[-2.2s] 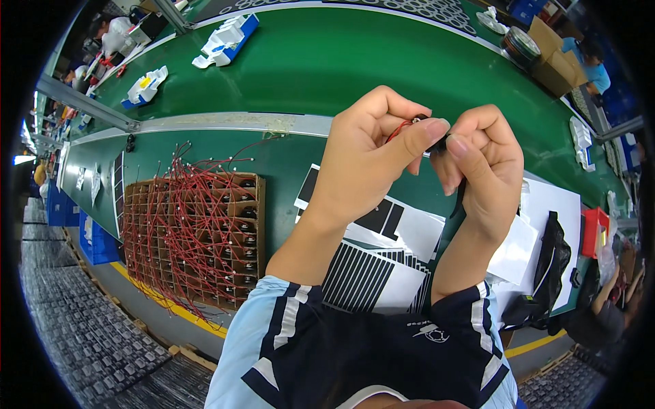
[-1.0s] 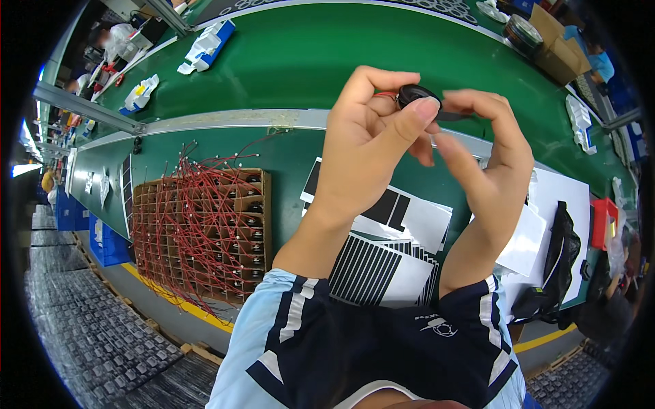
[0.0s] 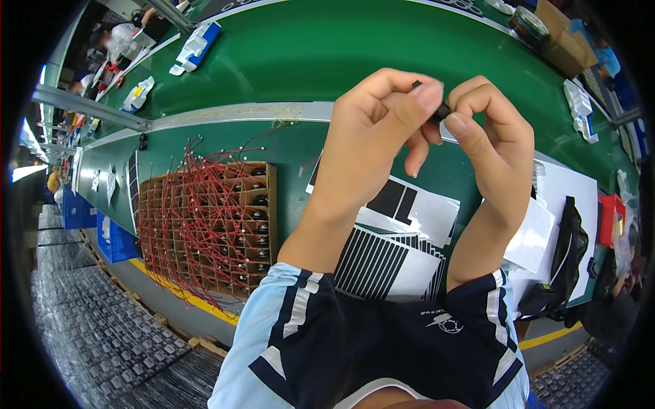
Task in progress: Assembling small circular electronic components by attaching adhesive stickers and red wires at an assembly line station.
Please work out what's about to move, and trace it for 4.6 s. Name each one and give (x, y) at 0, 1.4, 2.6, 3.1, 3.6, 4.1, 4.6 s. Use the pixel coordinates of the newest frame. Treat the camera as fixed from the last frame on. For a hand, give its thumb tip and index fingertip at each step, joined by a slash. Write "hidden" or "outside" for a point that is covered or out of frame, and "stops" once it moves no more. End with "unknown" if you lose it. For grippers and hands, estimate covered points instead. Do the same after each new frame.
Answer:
small round black speaker with red wire: (428, 101) (416, 102) (419, 100) (418, 94) (428, 101) (429, 107) (433, 121)
long black adhesive strip: (444, 111) (428, 104) (434, 107) (435, 99) (446, 107) (446, 114) hidden
left hand: (428, 89)/(428, 81) (418, 75)/(399, 85) (434, 90)/(404, 87) (418, 77)/(405, 87) (399, 69)/(431, 90) (391, 68)/(436, 96) (408, 81)/(419, 54)
right hand: (445, 119)/(458, 121) (433, 107)/(432, 114) (438, 108)/(450, 114) (441, 102)/(450, 110) (455, 114)/(457, 119) (453, 122)/(457, 120) (430, 152)/(423, 95)

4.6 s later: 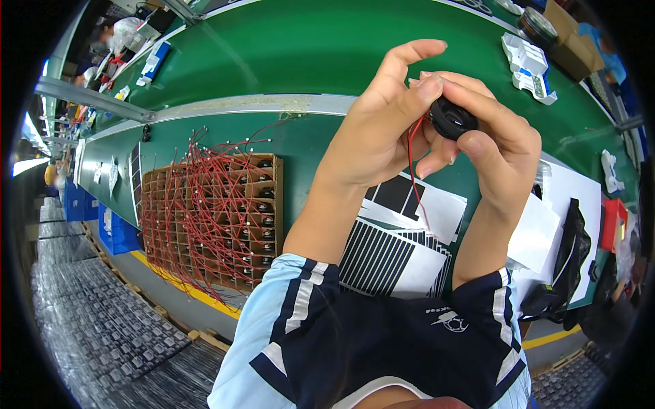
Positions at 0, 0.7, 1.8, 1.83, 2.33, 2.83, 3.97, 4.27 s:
small round black speaker with red wire: (451, 118) (446, 118) (429, 113) (426, 114) (421, 216) (394, 340) (340, 255) (357, 265)
small black sticker: hidden hidden hidden hidden hidden hidden (395, 217) (362, 266)
left hand: (429, 76)/(438, 50) (441, 78)/(441, 45) (432, 70)/(414, 41) (434, 75)/(413, 42) (490, 116)/(495, 94) (386, 393)/(433, 319) (326, 232)/(365, 263) (348, 238)/(370, 273)
right hand: (447, 148)/(442, 90) (417, 144)/(471, 60) (421, 136)/(428, 81) (420, 136)/(428, 81) (478, 162)/(503, 82) (422, 217)/(426, 208) (408, 231)/(408, 229) (370, 271)/(370, 269)

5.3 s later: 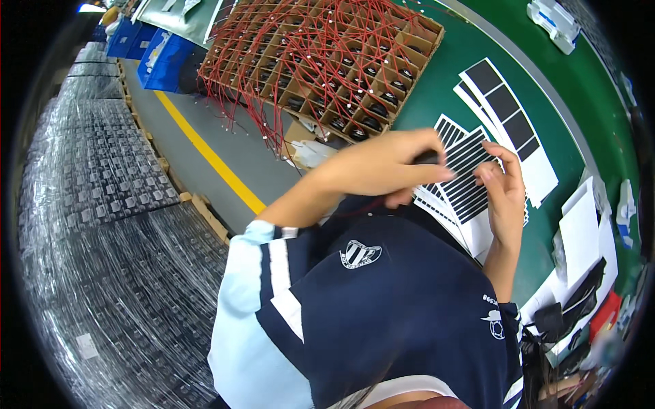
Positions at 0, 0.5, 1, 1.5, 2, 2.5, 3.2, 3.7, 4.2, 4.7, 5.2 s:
small round black speaker with red wire: (426, 160) (289, 97) (291, 88) hidden hidden hidden hidden hidden hidden hidden hidden
small round black speaker with red wire: hidden hidden hidden hidden hidden hidden (287, 71) (170, 38) (479, 175) (492, 182) (506, 185)
long black adhesive strip: hidden hidden hidden hidden hidden hidden hidden (487, 205) (501, 216) (515, 227) (539, 247)
left hand: (439, 171)/(436, 160) (285, 102)/(284, 82) (296, 92)/(289, 80) (305, 81)/(297, 80) (310, 76)/(307, 79) (304, 76)/(288, 76) (279, 58)/(280, 59) (167, 13)/(182, 17) (490, 185)/(503, 163) (489, 189)/(508, 165) (507, 193)/(533, 157)
right hand: (481, 172)/(488, 148) (497, 180)/(495, 169) (495, 183)/(494, 169) (494, 184)/(493, 169) (493, 182)/(490, 171) (501, 190)/(515, 181) (497, 199)/(508, 198) (503, 205)/(511, 198) (526, 216)/(518, 217) (568, 253)/(574, 246) (543, 227)/(551, 203)

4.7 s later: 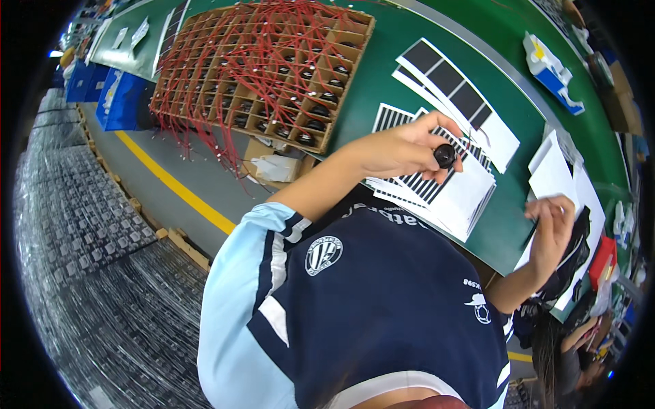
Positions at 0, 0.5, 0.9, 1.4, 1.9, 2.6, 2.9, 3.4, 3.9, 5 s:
small round black speaker with red wire: (444, 155) (451, 153) (449, 152) (461, 165) (463, 160) (453, 145) (461, 155) (457, 158) (454, 148) (462, 150)
long black adhesive strip: (480, 194) (505, 208) (505, 213) (487, 212) (482, 208) (465, 166) (467, 161) (463, 163) (462, 166) (467, 159)
left hand: (442, 163)/(458, 135) (452, 161)/(476, 119) (444, 163)/(473, 135) (460, 148)/(470, 153) (464, 154)/(466, 149) (469, 147)/(457, 139) (463, 138)/(461, 144) (457, 132)/(463, 147) (462, 145)/(463, 141) (462, 142)/(455, 137)
right hand: (545, 207)/(549, 199) (504, 186)/(507, 160) (504, 174)/(501, 164) (488, 180)/(485, 168) (480, 171)/(480, 164) (469, 172)/(468, 177) (471, 166)/(468, 173) (468, 168)/(466, 174) (464, 173)/(468, 180) (468, 164)/(466, 174)

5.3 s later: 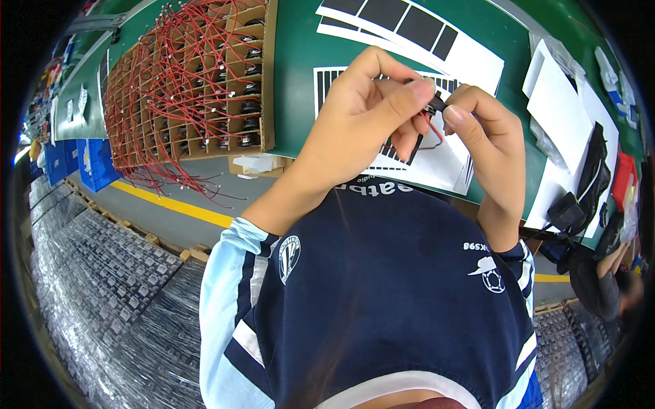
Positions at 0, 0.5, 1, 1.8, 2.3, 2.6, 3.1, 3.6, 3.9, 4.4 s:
small round black speaker with red wire: (429, 101) (423, 105) (422, 102) (442, 109) (433, 115) (439, 129) (449, 127) (440, 121) (429, 117) (401, 103)
long black adhesive strip: (442, 106) (437, 110) (440, 113) (474, 122) hidden hidden hidden hidden hidden hidden
left hand: (426, 88)/(416, 87) (418, 90)/(411, 91) (413, 93)/(415, 82) (424, 100)/(436, 85) (413, 85)/(444, 96) (428, 92)/(428, 56) (419, 73)/(383, 16) (444, 88)/(440, 57) (429, 60)/(443, 55) (390, 51)/(407, 47)
right hand: (442, 116)/(445, 127) (440, 115)/(443, 121) (444, 120)/(446, 124) (458, 133)/(468, 118) (441, 136)/(461, 128) (442, 150)/(454, 117) (423, 163)/(438, 93) (413, 150)/(448, 87) (416, 146)/(433, 95) (416, 130)/(463, 59)

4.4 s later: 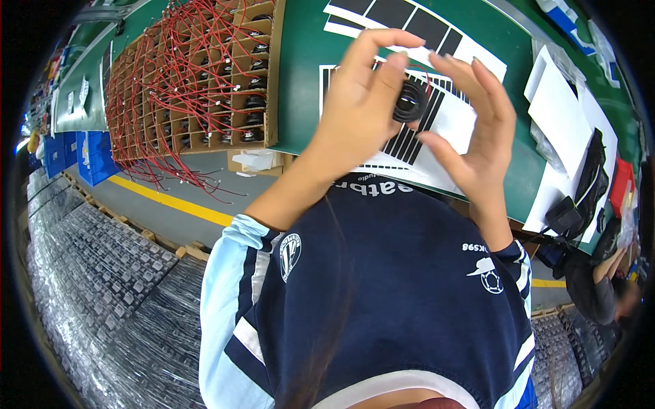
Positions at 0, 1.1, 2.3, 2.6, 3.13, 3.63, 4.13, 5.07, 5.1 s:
small round black speaker with red wire: (407, 101) (371, 99) (386, 108) (388, 116) (392, 138) (199, 132) (178, 111) hidden hidden
small black sticker: hidden (456, 34) (409, 109) (401, 119) hidden hidden hidden hidden hidden
left hand: (398, 50)/(414, 47) (384, 102)/(386, 100) (388, 58)/(400, 126) (391, 63)/(398, 126) (402, 98)/(397, 157) (206, 148)/(205, 112) (181, 118)/(173, 108) (182, 108)/(176, 105) (181, 106)/(175, 104)
right hand: (420, 129)/(469, 61) (462, 40)/(464, 35) (419, 108)/(414, 111) (410, 118)/(406, 115) (405, 144)/(417, 99) (441, 116)/(442, 107) (445, 114)/(443, 109) (443, 110)/(450, 94) (443, 110)/(450, 94)

